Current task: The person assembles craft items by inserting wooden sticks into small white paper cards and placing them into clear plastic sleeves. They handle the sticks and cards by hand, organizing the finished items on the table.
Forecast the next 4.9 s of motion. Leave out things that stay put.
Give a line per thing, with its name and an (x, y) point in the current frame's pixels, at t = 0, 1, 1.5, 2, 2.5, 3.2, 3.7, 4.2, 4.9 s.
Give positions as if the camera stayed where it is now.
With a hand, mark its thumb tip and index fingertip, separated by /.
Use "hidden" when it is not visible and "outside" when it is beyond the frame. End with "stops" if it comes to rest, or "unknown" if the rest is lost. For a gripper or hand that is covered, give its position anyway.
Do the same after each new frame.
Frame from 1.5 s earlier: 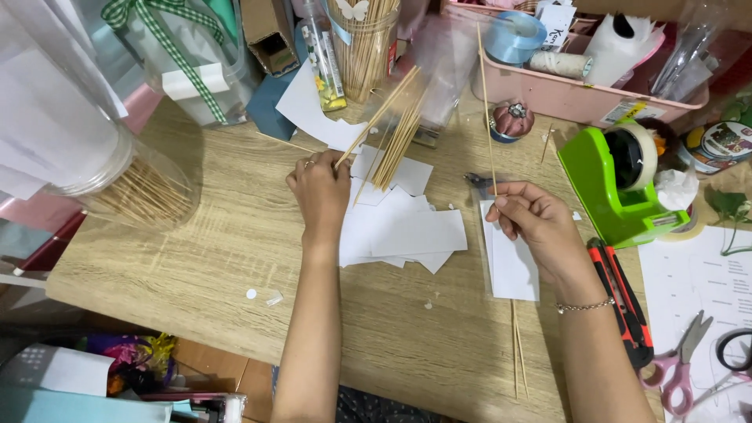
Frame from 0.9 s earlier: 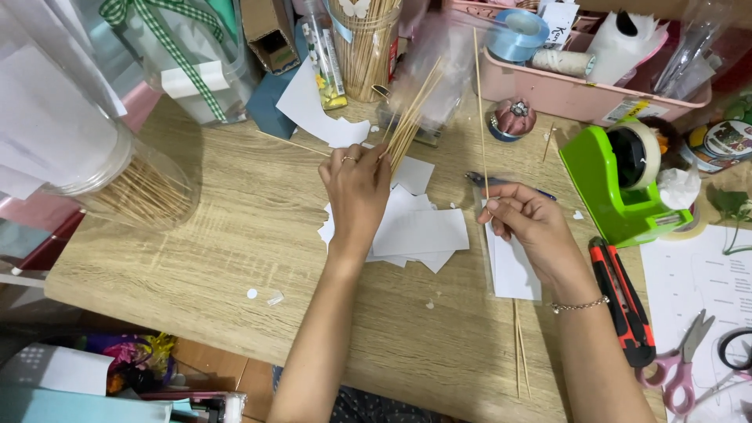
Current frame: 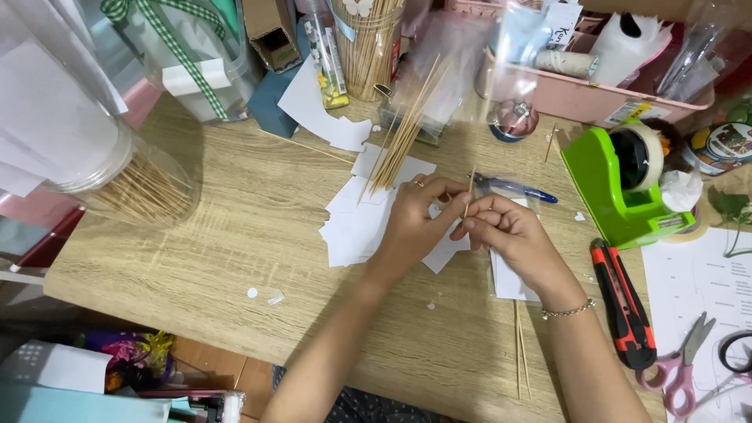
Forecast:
wooden stick with clear sleeve: (489, 100) (416, 99) (411, 93) (417, 100) hidden hidden hidden hidden hidden
wooden stick with clear sleeve: (515, 291) (515, 291) (515, 291) (516, 287) (518, 291) (516, 230) (537, 178) (584, 173) (587, 177)
white paper card: (512, 268) (512, 268) (512, 268) (518, 249) (525, 250) (484, 194) (488, 174) (542, 170) (536, 178)
left hand: (473, 196)/(473, 196) (380, 165)/(379, 161) (379, 152)/(375, 165) (384, 156)/(375, 168) (441, 181)/(436, 169) (455, 185)/(454, 182) (448, 178)/(452, 165) (430, 170)/(430, 179) (447, 177)/(473, 190)
right hand: (461, 224)/(459, 214) (512, 197)/(505, 189) (557, 196)/(549, 202) (524, 222)/(544, 204) (532, 212)/(537, 195) (523, 215)/(513, 200) (604, 178)/(580, 176) (668, 171)/(641, 177) (663, 169)/(636, 179)

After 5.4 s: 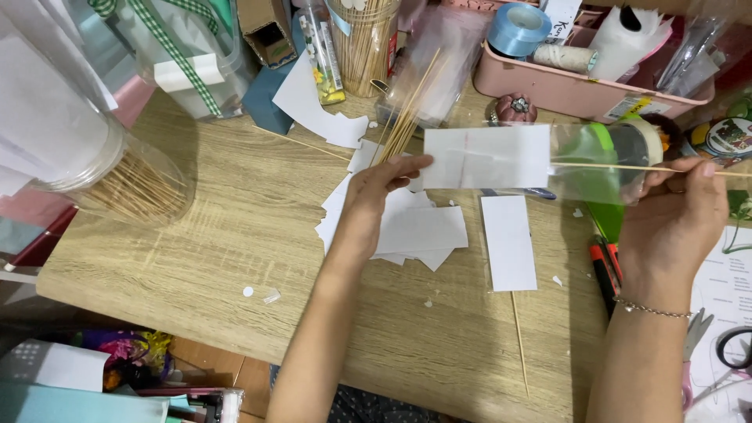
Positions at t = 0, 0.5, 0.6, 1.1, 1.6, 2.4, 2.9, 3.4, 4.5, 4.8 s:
wooden stick with clear sleeve: (599, 165) (618, 165) (621, 163) (620, 162) (619, 162) (589, 148) (480, 207) (467, 204) (476, 127) (456, 123)
white paper card: (486, 157) (420, 183) (443, 210) (412, 220) (404, 233) (413, 235) hidden hidden hidden hidden
left hand: (395, 157)/(430, 158) (342, 146)/(374, 158) (386, 177)/(411, 184) (400, 219)/(380, 235) (387, 223)/(369, 249) (432, 198)/(426, 211) (428, 172)/(444, 153) (460, 191)/(463, 185) (479, 214)/(476, 210) (456, 208)/(450, 203)
right hand: (704, 163)/(676, 171) (729, 169)/(709, 179) (730, 171)/(709, 180) (734, 171)/(709, 176) (730, 170)/(707, 175) (662, 165)/(648, 157) (505, 231)/(483, 221) (485, 247)/(464, 242) (473, 250)/(471, 251) (476, 241)/(472, 243)

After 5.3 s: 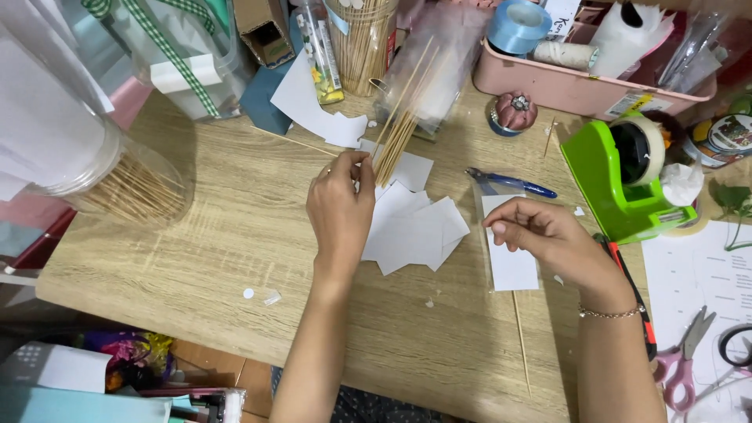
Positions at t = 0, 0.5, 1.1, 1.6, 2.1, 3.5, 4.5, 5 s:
wooden stick with clear sleeve: (398, 103) (388, 109) (365, 111) (365, 111) (365, 111) hidden hidden hidden
wooden stick with clear sleeve: (512, 283) (512, 283) (512, 283) (512, 283) (517, 279) (506, 176) (553, 197) (547, 199)
white paper card: (510, 244) (510, 244) (510, 244) (510, 244) (510, 244) (460, 151) (509, 183) (494, 179)
left hand: (362, 165)/(366, 161) (396, 172)/(364, 156) outside/(612, 352) outside/(471, 366) (477, 372)/(473, 328) (386, 131)/(400, 121) (422, 168)/(436, 173) (419, 174)/(435, 173)
right hand: (495, 228)/(486, 223) (563, 318)/(557, 318) outside outside (527, 339)/(543, 335) (548, 204)/(545, 201) (600, 211)/(590, 209) (612, 216)/(597, 212)

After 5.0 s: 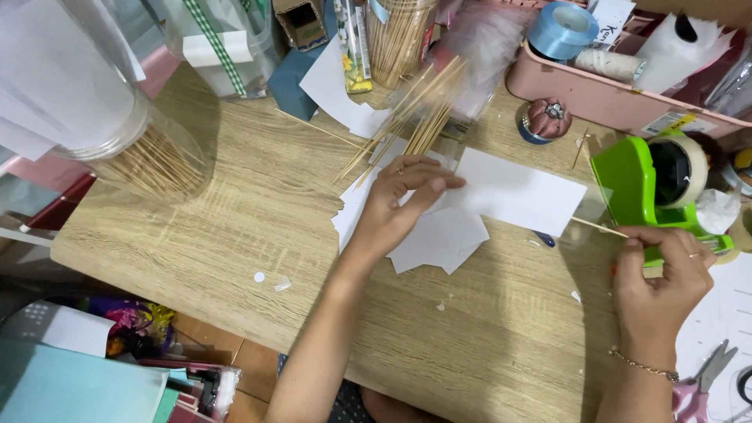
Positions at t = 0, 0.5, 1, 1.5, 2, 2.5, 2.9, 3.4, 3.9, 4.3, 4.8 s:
wooden stick with clear sleeve: (570, 217) (654, 183) (673, 154) (625, 146) (652, 158) (449, 75) (426, 97) (423, 98) (423, 96) (429, 94) (436, 84)
white paper card: (517, 192) (430, 168) (443, 229) (434, 234) stops
left hand: (443, 181)/(459, 181) (350, 147)/(384, 167) (429, 196)/(409, 223) (514, 254)/(502, 259) (528, 275)/(523, 271) (391, 173)/(394, 169) (368, 171)/(370, 166) (367, 160)/(354, 146) (373, 165)/(366, 141) (372, 157)/(378, 146) (391, 148)/(390, 152)
right hand: (637, 243)/(622, 238) (705, 250)/(698, 236) (706, 241)/(705, 230) (580, 239)/(577, 231) (568, 242)/(561, 230) (558, 242)/(555, 229) (559, 239)/(556, 233) (560, 239)/(557, 232) (557, 238)/(556, 231) (560, 237)/(556, 231) (565, 235)/(559, 223)

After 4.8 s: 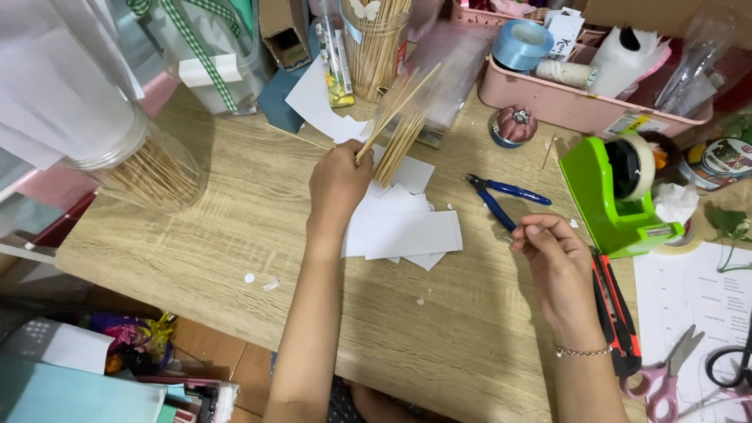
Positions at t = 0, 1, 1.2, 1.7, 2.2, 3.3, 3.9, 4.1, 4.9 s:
bunch of wooden sticks in clear sleeves: (419, 110) (414, 105) (418, 103) (424, 128) (553, 190) (670, 194) (633, 160) (630, 166) (610, 167)
left hand: (368, 155)/(369, 160) (411, 148)/(409, 150) (410, 148)/(403, 154) (403, 200)/(390, 189) (492, 276)/(481, 263) (645, 259)/(641, 202) (603, 219)/(589, 185) (594, 218)/(579, 177) (564, 226)/(559, 157)
right hand: (529, 229)/(524, 218) (536, 229)/(528, 218) (537, 230)/(529, 219) (535, 228)/(524, 219) (560, 245)/(548, 204) (570, 257)/(589, 246) (535, 256)/(549, 249) (508, 256)/(513, 252) (490, 260)/(493, 240)

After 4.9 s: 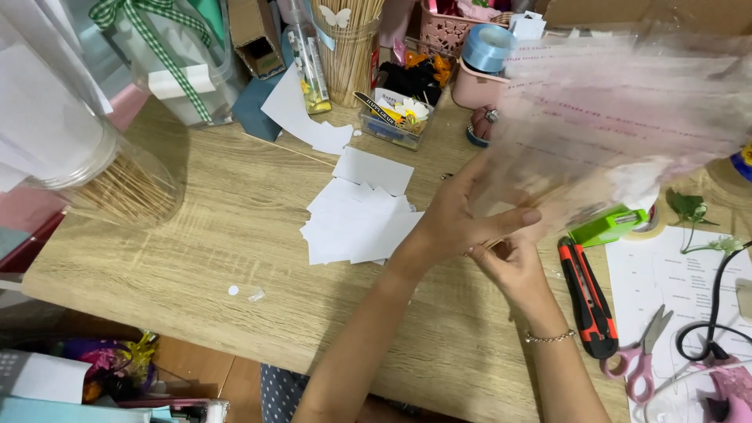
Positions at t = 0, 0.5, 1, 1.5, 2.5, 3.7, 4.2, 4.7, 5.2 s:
bunch of wooden sticks in clear sleeves: (576, 159) (570, 156) (567, 167) (562, 163) (564, 167) (534, 150) (466, 142) (445, 128) (398, 134)
left hand: (535, 217)/(527, 151) (524, 219)/(518, 151) (513, 216)/(510, 188) (511, 214)/(508, 195) (523, 222)/(526, 190) (524, 249)/(510, 259) (493, 175)/(489, 196) (454, 171)/(451, 188) (411, 155)/(414, 168)
right hand: (471, 255)/(472, 236) (472, 255)/(475, 234) (477, 250)/(475, 251) (478, 252)/(479, 262) (474, 228)/(473, 258) (477, 244)/(490, 263) (453, 256)/(462, 273) (444, 269)/(449, 277) (445, 270)/(446, 277)

